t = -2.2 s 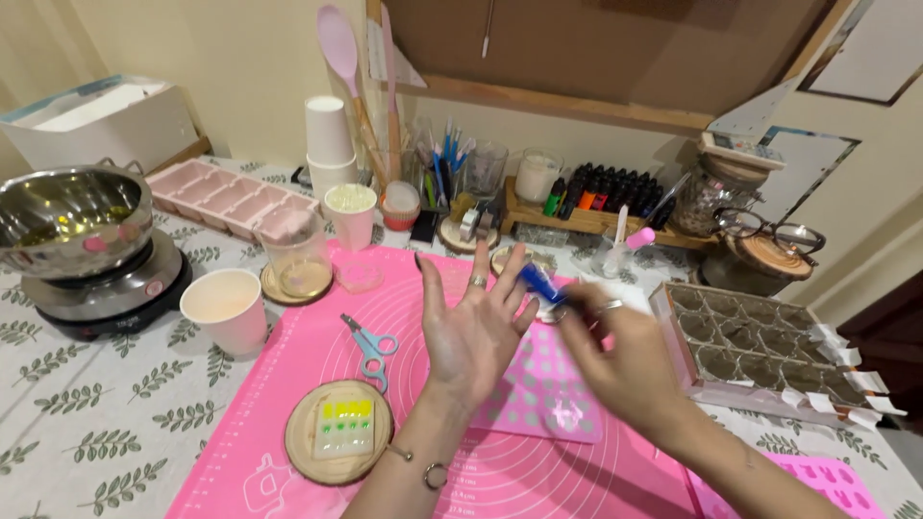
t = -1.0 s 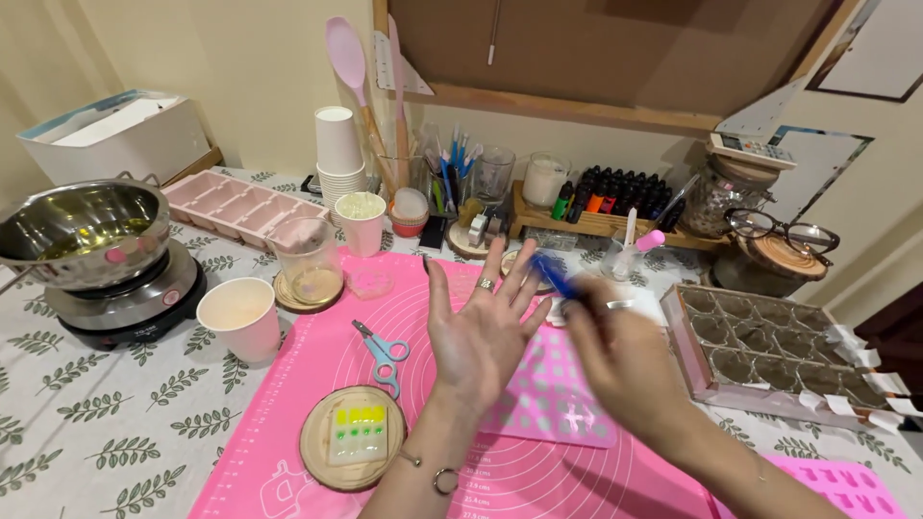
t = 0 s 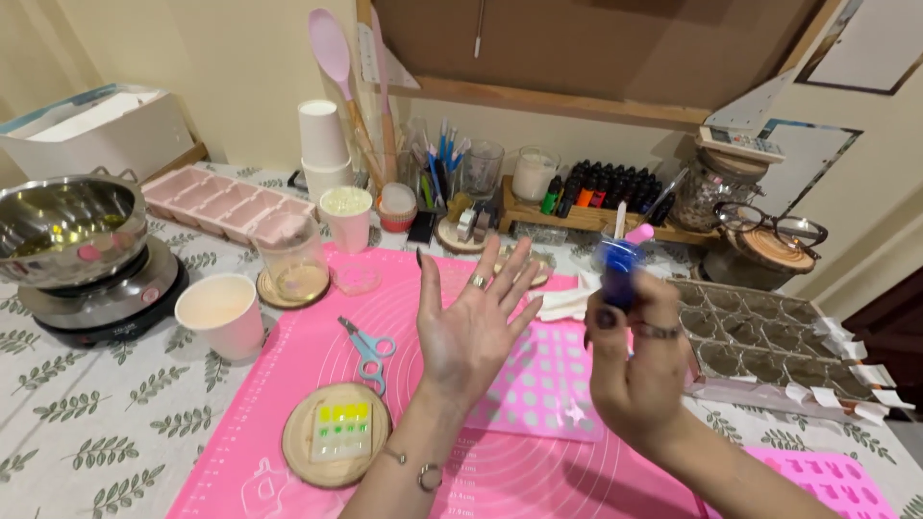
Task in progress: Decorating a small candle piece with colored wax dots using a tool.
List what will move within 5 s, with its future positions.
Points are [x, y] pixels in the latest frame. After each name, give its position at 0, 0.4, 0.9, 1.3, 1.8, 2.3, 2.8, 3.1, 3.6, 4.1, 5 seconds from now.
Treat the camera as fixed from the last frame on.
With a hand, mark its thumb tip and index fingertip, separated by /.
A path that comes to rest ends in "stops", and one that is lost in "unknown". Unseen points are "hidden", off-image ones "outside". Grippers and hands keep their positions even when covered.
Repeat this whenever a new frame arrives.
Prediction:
small blue dye bottle: [619, 271] [519, 286] [586, 262] [511, 290] [588, 250] [500, 324] [508, 358] [490, 386] [472, 444] [469, 447] [476, 432]
black bottle cap: hidden hidden hidden hidden hidden hidden [544, 364] [518, 361] [462, 397] [449, 412] [442, 416]
left hand: [421, 258]/[499, 237] [427, 260]/[506, 240] [427, 262]/[505, 249] [429, 262]/[514, 246] [423, 261]/[505, 245] [429, 266]/[510, 248] [468, 338]/[524, 310] [450, 387]/[485, 352] [458, 438]/[460, 377] [441, 420]/[465, 397] [443, 427]/[451, 394]
right hand: [576, 320]/[572, 303] [542, 308]/[551, 297] [568, 307]/[571, 289] [530, 317]/[535, 313] [558, 302]/[554, 291] [515, 353]/[525, 353] [534, 383]/[524, 365] [519, 387]/[497, 369] [487, 416]/[462, 410] [481, 427]/[456, 431] [487, 413]/[457, 435]

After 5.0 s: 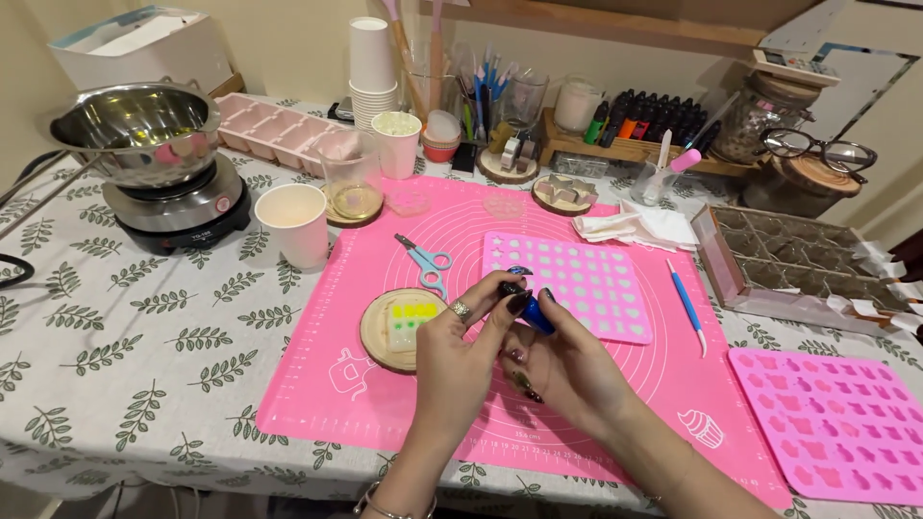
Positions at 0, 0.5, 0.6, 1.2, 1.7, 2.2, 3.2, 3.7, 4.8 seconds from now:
small blue dye bottle: [535, 314] [536, 328] [559, 327] [555, 332] [563, 336] [540, 325] [448, 297] [421, 301] [424, 306]
black bottle cap: [511, 293] [515, 299] [531, 312] [533, 331] [533, 345] [510, 316] [313, 310] [317, 311] [322, 312]
left hand: [514, 300]/[516, 276] [513, 306]/[521, 284] [526, 326]/[528, 295] [536, 343]/[528, 322] [525, 332]/[516, 367] [515, 329]/[508, 309] [290, 298]/[305, 318] [298, 299]/[312, 319] [303, 299]/[316, 318]
right hand: [545, 298]/[518, 316] [545, 314]/[525, 328] [558, 307]/[540, 308] [555, 306]/[554, 313] [543, 320]/[543, 319] [549, 304]/[534, 310] [467, 289]/[469, 308] [424, 310]/[417, 295] [424, 310]/[422, 305]

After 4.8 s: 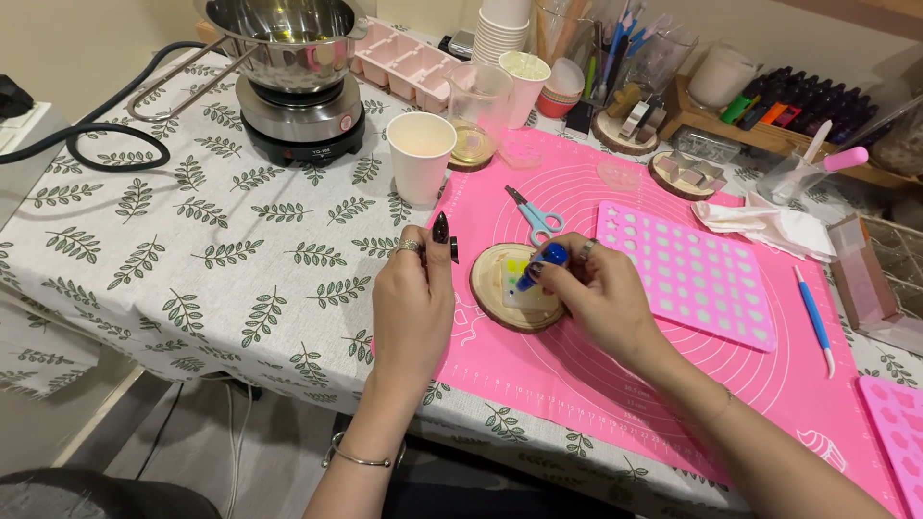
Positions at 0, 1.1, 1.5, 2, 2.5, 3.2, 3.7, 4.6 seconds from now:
small blue dye bottle: [542, 265] [553, 269] [569, 268] [568, 270] [582, 260] [584, 266] [621, 249] [738, 388]
black bottle cap: [453, 249] [455, 247] [455, 248] [456, 246] [454, 248] [457, 247] [464, 232] [713, 358]
left hand: [441, 232]/[442, 255] [442, 232]/[441, 255] [443, 233]/[441, 257] [442, 234]/[441, 257] [440, 234]/[439, 255] [443, 232]/[442, 258] [458, 238]/[452, 250] [685, 360]/[671, 360]
right hand: [545, 269]/[538, 264] [551, 273]/[546, 269] [566, 272]/[559, 272] [563, 274]/[556, 273] [577, 268]/[572, 267] [577, 273]/[571, 271] [635, 254]/[624, 257] [707, 401]/[722, 369]

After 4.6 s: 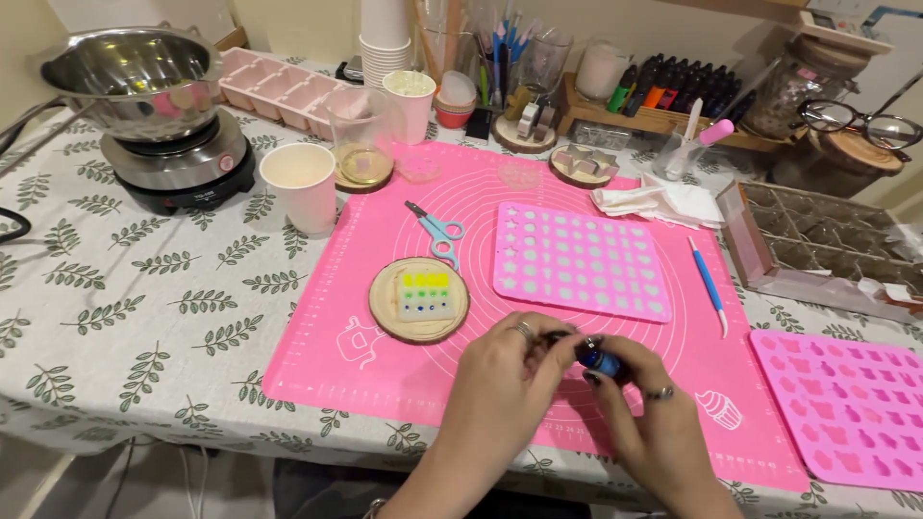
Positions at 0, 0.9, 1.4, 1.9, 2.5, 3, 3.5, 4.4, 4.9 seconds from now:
small blue dye bottle: [601, 362] [635, 360] [587, 387] [689, 163] [632, 167] [622, 159] stops
black bottle cap: [560, 340] [621, 338] [593, 348] [683, 134] [638, 147] stops
blue sculpting tool with white tips: [708, 281] [708, 281] [708, 281] [708, 281] [702, 287] [698, 291] [634, 251] [531, 251] [525, 253]
left hand: [565, 342]/[559, 344] [597, 329]/[623, 327] [586, 321]/[577, 224] [447, 244]/[402, 145] [370, 283]/[361, 201] [351, 273]/[335, 205] [431, 357]/[361, 234] [436, 345]/[367, 236] [436, 340]/[366, 236]
right hand: [603, 375]/[610, 343] [614, 365]/[607, 341] [598, 368]/[559, 385] [699, 171]/[690, 182] [629, 169]/[639, 168] [691, 295]/[718, 289] [624, 268]/[612, 255] [505, 251]/[504, 253] [500, 252]/[499, 254]

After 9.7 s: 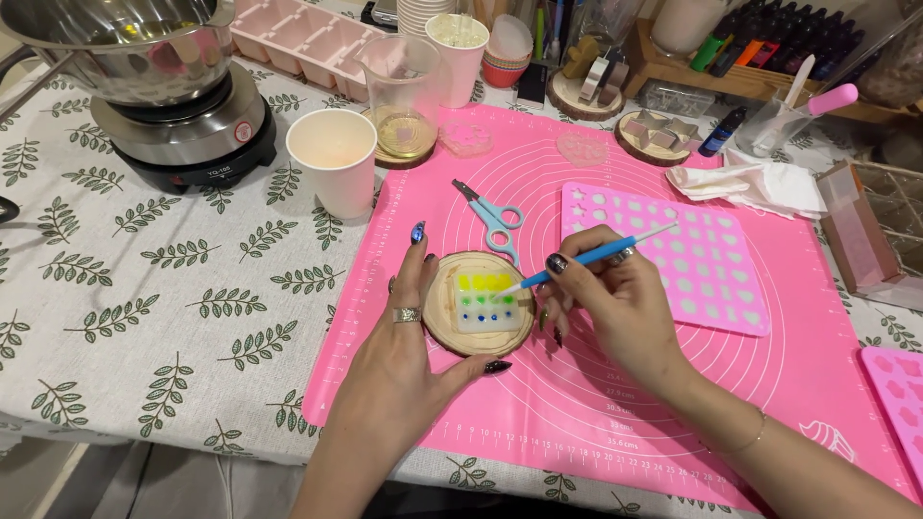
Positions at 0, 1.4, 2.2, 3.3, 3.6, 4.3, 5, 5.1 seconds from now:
blue sculpting tool with white tips: [578, 261] [575, 261] [581, 260] [564, 256] stops
right hand: [564, 266]/[561, 263] [561, 266]/[558, 263] [563, 266]/[561, 264] [550, 263]/[544, 262] stops

